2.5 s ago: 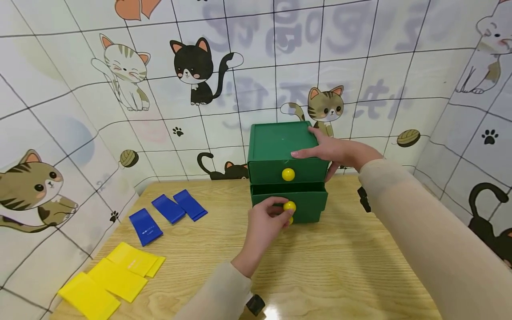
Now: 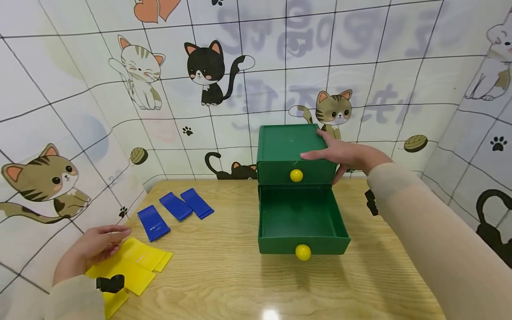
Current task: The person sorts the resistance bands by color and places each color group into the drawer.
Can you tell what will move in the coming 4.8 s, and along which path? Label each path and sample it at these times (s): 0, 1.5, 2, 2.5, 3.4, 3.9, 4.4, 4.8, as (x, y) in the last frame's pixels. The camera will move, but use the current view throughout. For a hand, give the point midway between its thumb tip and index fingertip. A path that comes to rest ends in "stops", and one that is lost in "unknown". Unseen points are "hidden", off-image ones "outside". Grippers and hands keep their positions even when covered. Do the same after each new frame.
yellow resistance band: (146, 255) (148, 253) (148, 253) (149, 252) (149, 244) (169, 214) (220, 217) (274, 232)
left hand: (133, 230) (138, 235) (138, 234) (140, 236) (141, 222) (164, 197) (220, 195) (271, 195)

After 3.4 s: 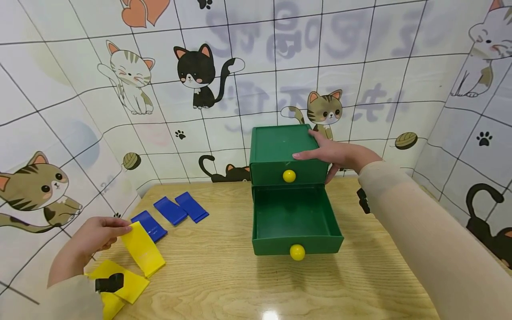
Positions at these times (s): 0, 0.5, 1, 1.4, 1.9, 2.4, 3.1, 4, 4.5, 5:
yellow resistance band: (142, 249) (160, 219) (207, 220) (261, 234) (272, 224) (270, 215) stops
yellow resistance band: (112, 305) (112, 305) (112, 305) (112, 305) (112, 305) (112, 305) (112, 305) (112, 305) (112, 305) (97, 300)
left hand: (134, 227) (156, 201) (210, 198) (262, 196) (273, 194) (273, 196) (266, 197) (143, 227) unknown

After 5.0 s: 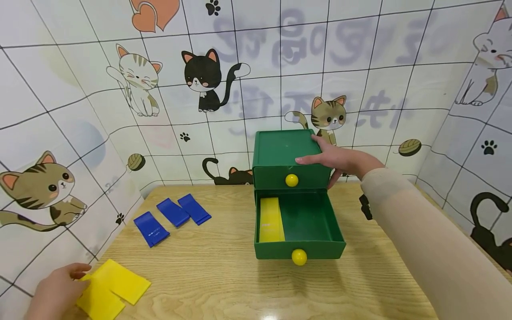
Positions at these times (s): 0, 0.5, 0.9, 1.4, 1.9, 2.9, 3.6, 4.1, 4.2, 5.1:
yellow resistance band: (99, 300) (118, 280) (150, 247) (209, 205) (256, 212) (296, 229) (292, 220) stops
yellow resistance band: (124, 281) (145, 279) (162, 264) stops
left hand: (86, 282) (134, 247) (154, 226) (204, 181) (262, 184) (297, 199) (297, 201) stops

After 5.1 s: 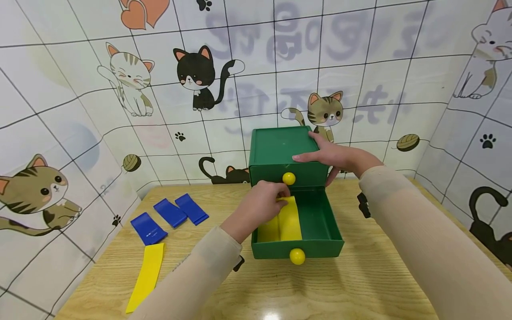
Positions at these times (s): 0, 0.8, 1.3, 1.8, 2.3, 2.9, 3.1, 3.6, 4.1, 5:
yellow resistance band: (146, 277) (146, 277) (146, 277) (146, 277) (146, 277) (146, 277) (150, 282) (150, 279) (146, 275) (195, 220)
left hand: (292, 202) (277, 200) (247, 200) (198, 210) (161, 236) (159, 246) (159, 248) (155, 241) (155, 238) (193, 193)

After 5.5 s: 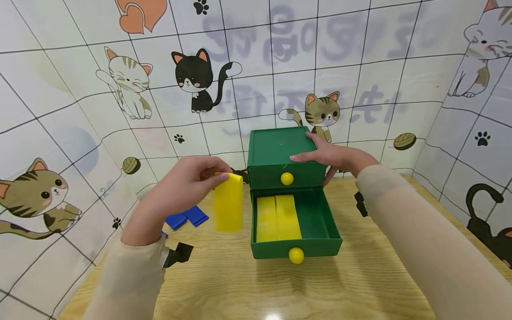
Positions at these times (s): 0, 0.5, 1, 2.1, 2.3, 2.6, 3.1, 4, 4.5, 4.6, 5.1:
yellow resistance band: (229, 204) (276, 200) (321, 221) (315, 215) (319, 213) (320, 213) (318, 213) (320, 211) (314, 217) stops
left hand: (233, 177) (281, 175) (321, 189) (317, 196) (323, 190) (322, 191) (320, 192) (321, 187) (316, 198) stops

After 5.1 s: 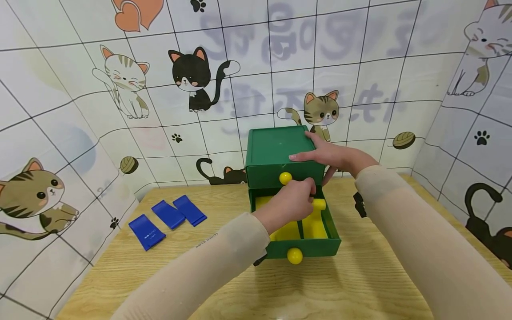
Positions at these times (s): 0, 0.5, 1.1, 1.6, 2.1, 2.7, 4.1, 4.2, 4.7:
green drawer with yellow knob: (295, 234) (295, 234) (295, 234) (295, 234) (294, 228) (287, 197) stops
left hand: (317, 200) (311, 216) (308, 202) (298, 215) (298, 262) (285, 207) (273, 216) (276, 217) (293, 228)

